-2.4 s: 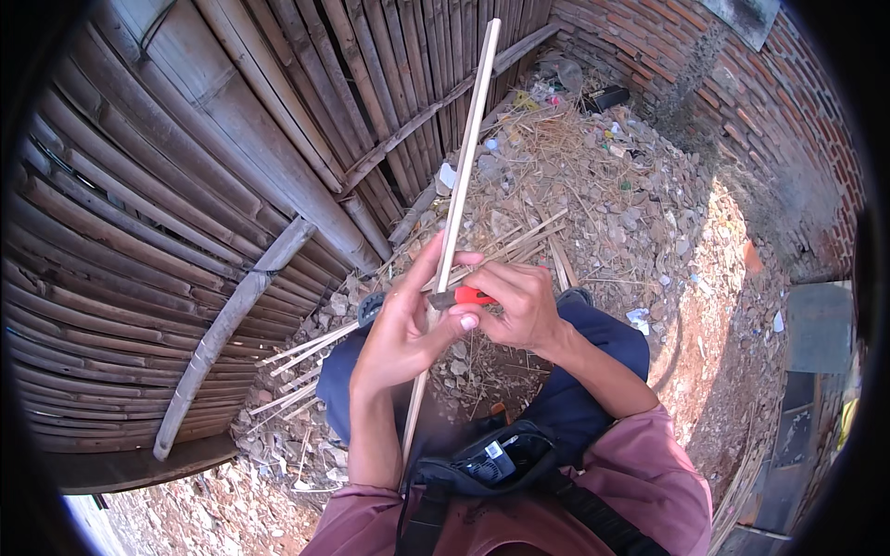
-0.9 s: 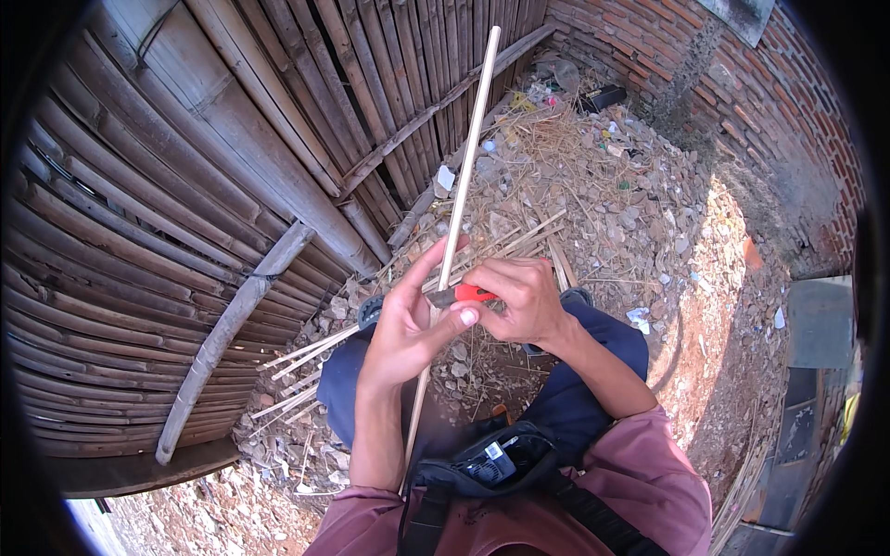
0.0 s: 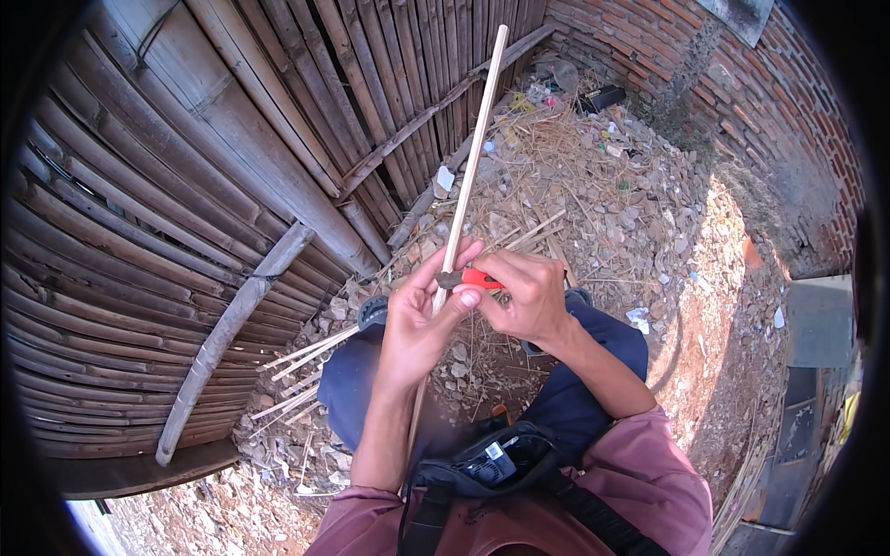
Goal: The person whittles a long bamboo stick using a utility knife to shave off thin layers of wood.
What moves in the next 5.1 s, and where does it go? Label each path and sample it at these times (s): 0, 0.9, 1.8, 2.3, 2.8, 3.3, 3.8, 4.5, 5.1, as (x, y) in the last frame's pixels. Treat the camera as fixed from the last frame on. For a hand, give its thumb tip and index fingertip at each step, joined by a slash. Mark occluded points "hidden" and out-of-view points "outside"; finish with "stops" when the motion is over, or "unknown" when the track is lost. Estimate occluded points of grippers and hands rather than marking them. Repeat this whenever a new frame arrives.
red utility knife: (484, 279) (484, 284) (483, 281) (485, 277) (486, 271) (488, 264) (489, 262) (491, 254) (492, 250)
left hand: (480, 292)/(458, 238) (483, 302)/(451, 234) (476, 293)/(446, 231) (476, 288)/(445, 234) (472, 281)/(449, 240) (471, 274)/(449, 240) (465, 272)/(460, 253) (463, 269)/(445, 254) (470, 268)/(441, 245)
right hand: (465, 290)/(474, 271) (467, 296)/(475, 280) (464, 290)/(473, 271) (464, 285)/(470, 261) (463, 279)/(474, 262) (469, 270)/(483, 260) (468, 267)/(482, 258) (469, 255)/(483, 246) (478, 257)/(479, 237)

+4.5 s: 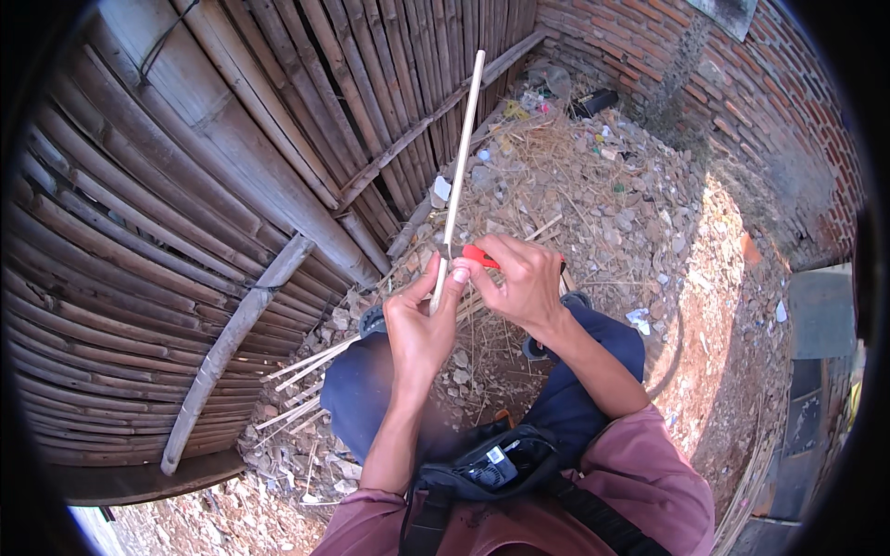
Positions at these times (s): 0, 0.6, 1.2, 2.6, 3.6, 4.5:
long pale bamboo stick: (441, 277) (440, 278) (437, 279) (442, 331) (460, 305) (470, 300)
red utility knife: (484, 259) (485, 255) (480, 252) (508, 170) (536, 205) (544, 208)
left hand: (458, 275)/(441, 261) (464, 273)/(436, 252) (458, 267)/(427, 251) (453, 348)/(435, 325) (465, 323)/(462, 314) (487, 315)/(480, 295)
right hand: (463, 261)/(477, 252) (472, 263)/(472, 243) (466, 258)/(466, 241) (491, 163)/(494, 158) (505, 196)/(492, 180) (500, 206)/(499, 188)

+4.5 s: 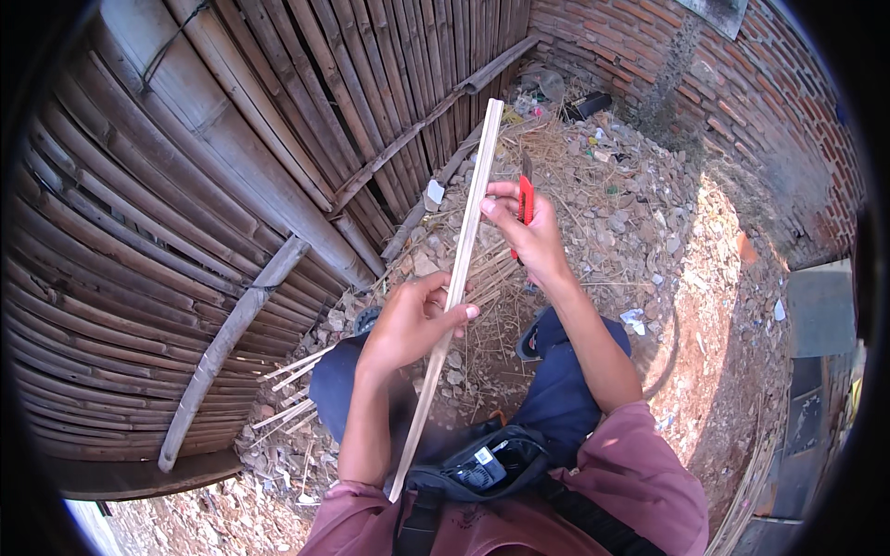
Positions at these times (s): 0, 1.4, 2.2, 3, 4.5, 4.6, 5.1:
long pale bamboo stick: (455, 296) (433, 259) stops
red utility knife: (526, 206) (463, 282) (459, 289) (464, 275) stops
left hand: (471, 311)/(466, 292) (457, 308)/(432, 256) (455, 301)/(429, 255) (454, 290)/(430, 257) stops
right hand: (481, 204)/(482, 188) (443, 298)/(450, 274) (443, 304)/(449, 277) (449, 287)/(451, 266) stops

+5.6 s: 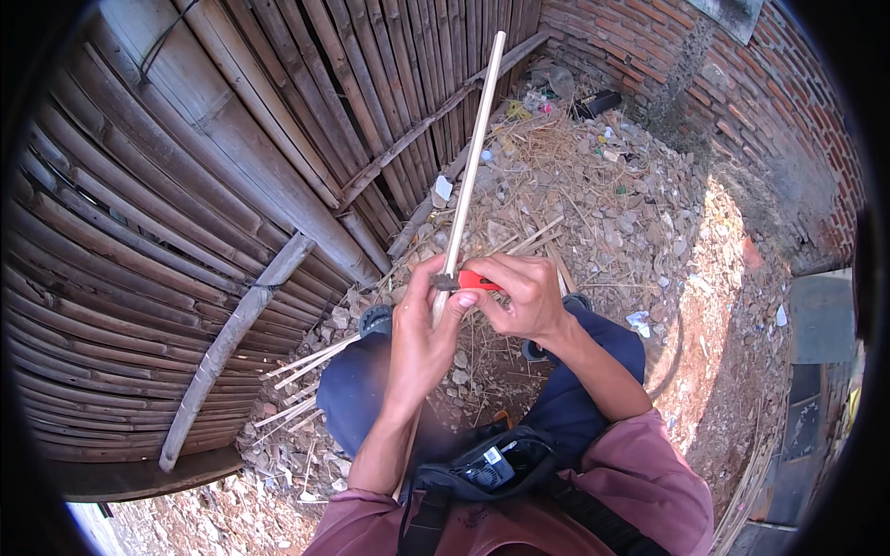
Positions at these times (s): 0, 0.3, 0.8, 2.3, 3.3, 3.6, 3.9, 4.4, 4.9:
long pale bamboo stick: (451, 264) (448, 263) (470, 276) (454, 271) (454, 281) (459, 310) (447, 338) (416, 335) (460, 333)
red utility knife: (481, 281) (481, 278) (527, 222) (487, 271) (510, 217) (532, 184) (524, 167) (552, 178) (533, 210)
left hand: (472, 292)/(452, 257) (468, 288)/(447, 257) (484, 298)/(467, 263) (475, 287)/(457, 284) (468, 299)/(453, 289) (469, 339)/(456, 329) (459, 371)/(448, 363) (427, 369)/(433, 358) (450, 354)/(475, 360)
right hand: (465, 292)/(468, 270) (463, 289)/(470, 265) (500, 226)/(508, 215) (475, 280)/(476, 260) (481, 223)/(492, 211) (506, 182)/(512, 179) (510, 156)/(510, 152) (544, 148)/(518, 157) (509, 196)/(489, 199)

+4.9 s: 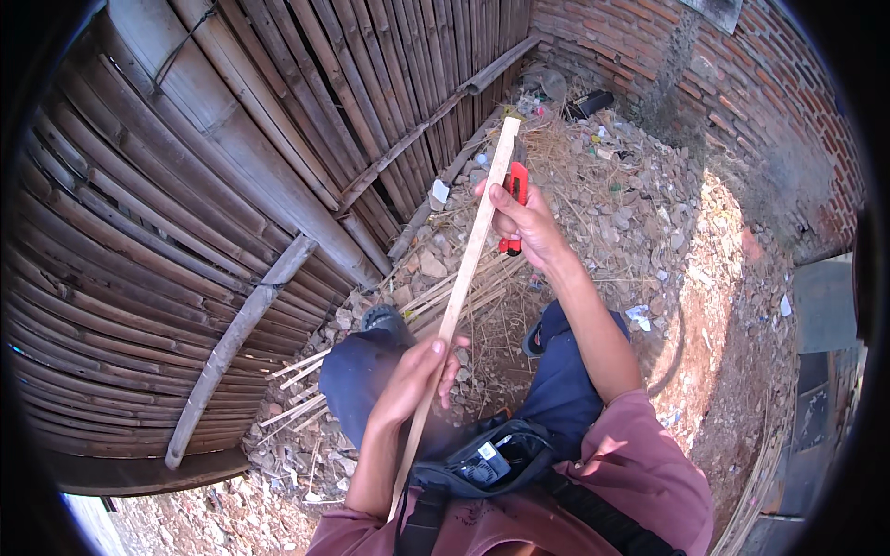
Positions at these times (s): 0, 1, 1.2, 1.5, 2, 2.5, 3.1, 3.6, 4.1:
long pale bamboo stick: (451, 317) (449, 303) (429, 286) (420, 276) (416, 272) (434, 285) (414, 277) stops
red utility knife: (515, 199) (519, 199) (476, 247) (447, 293) (444, 297) (487, 230) (441, 300) (453, 274) (446, 294)
left hand: (442, 338)/(468, 346) (435, 350)/(437, 369) (422, 330)/(434, 351) (414, 322)/(432, 340) (402, 318)/(426, 345) (418, 332)/(435, 365) (404, 322)/(423, 350) (412, 331)/(428, 358) (409, 333)/(424, 359)
right hand: (490, 187)/(474, 192) (501, 195)/(483, 192) (461, 255)/(463, 239) (431, 309)/(441, 287) (429, 315)/(439, 289) (461, 243)/(473, 231) (428, 312)/(437, 293) (438, 280)/(448, 266) (434, 302)/(444, 285)

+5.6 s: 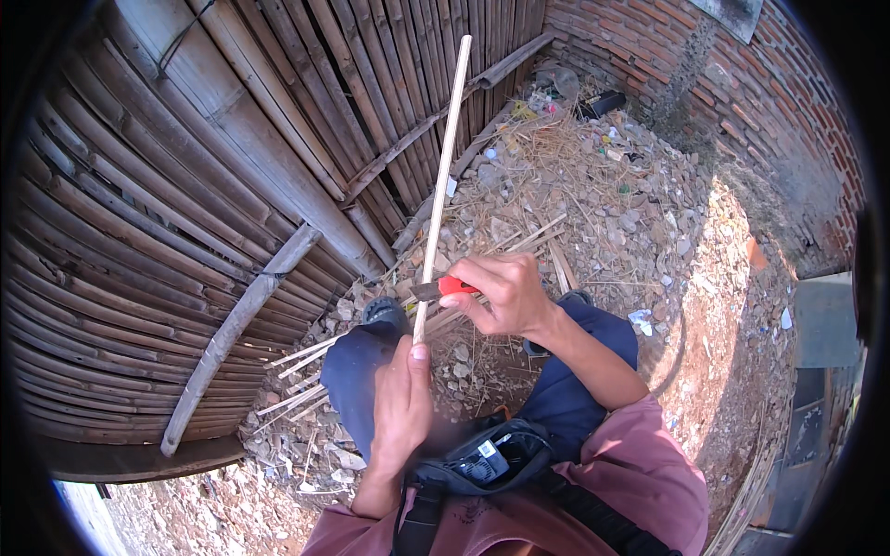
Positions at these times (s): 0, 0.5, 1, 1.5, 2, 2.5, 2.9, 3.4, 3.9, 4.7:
long pale bamboo stick: (426, 282) (424, 281) (449, 312) (449, 307) (439, 298) (422, 287) (420, 288) (425, 280) (428, 273) (413, 283)
red utility knife: (460, 286) (457, 286) (514, 201) (509, 232) (489, 234) (451, 307) (452, 303) (455, 296) (458, 296) (577, 187)
left hand: (418, 342)/(425, 365) (417, 345)/(422, 363) (432, 372)/(435, 387) (436, 363)/(435, 374) (438, 325)/(450, 316) (438, 322)/(429, 301) (437, 321)/(433, 313) (435, 312)/(423, 297) (434, 310)/(420, 302) (401, 334)/(407, 325)
right hand: (438, 304)/(458, 285) (434, 301)/(458, 282) (491, 204)/(504, 206) (464, 250)/(454, 230) (472, 243)/(465, 231) (438, 320)/(449, 301) (441, 317)/(449, 298) (440, 309)/(454, 292) (434, 309)/(456, 289) (554, 176)/(555, 179)

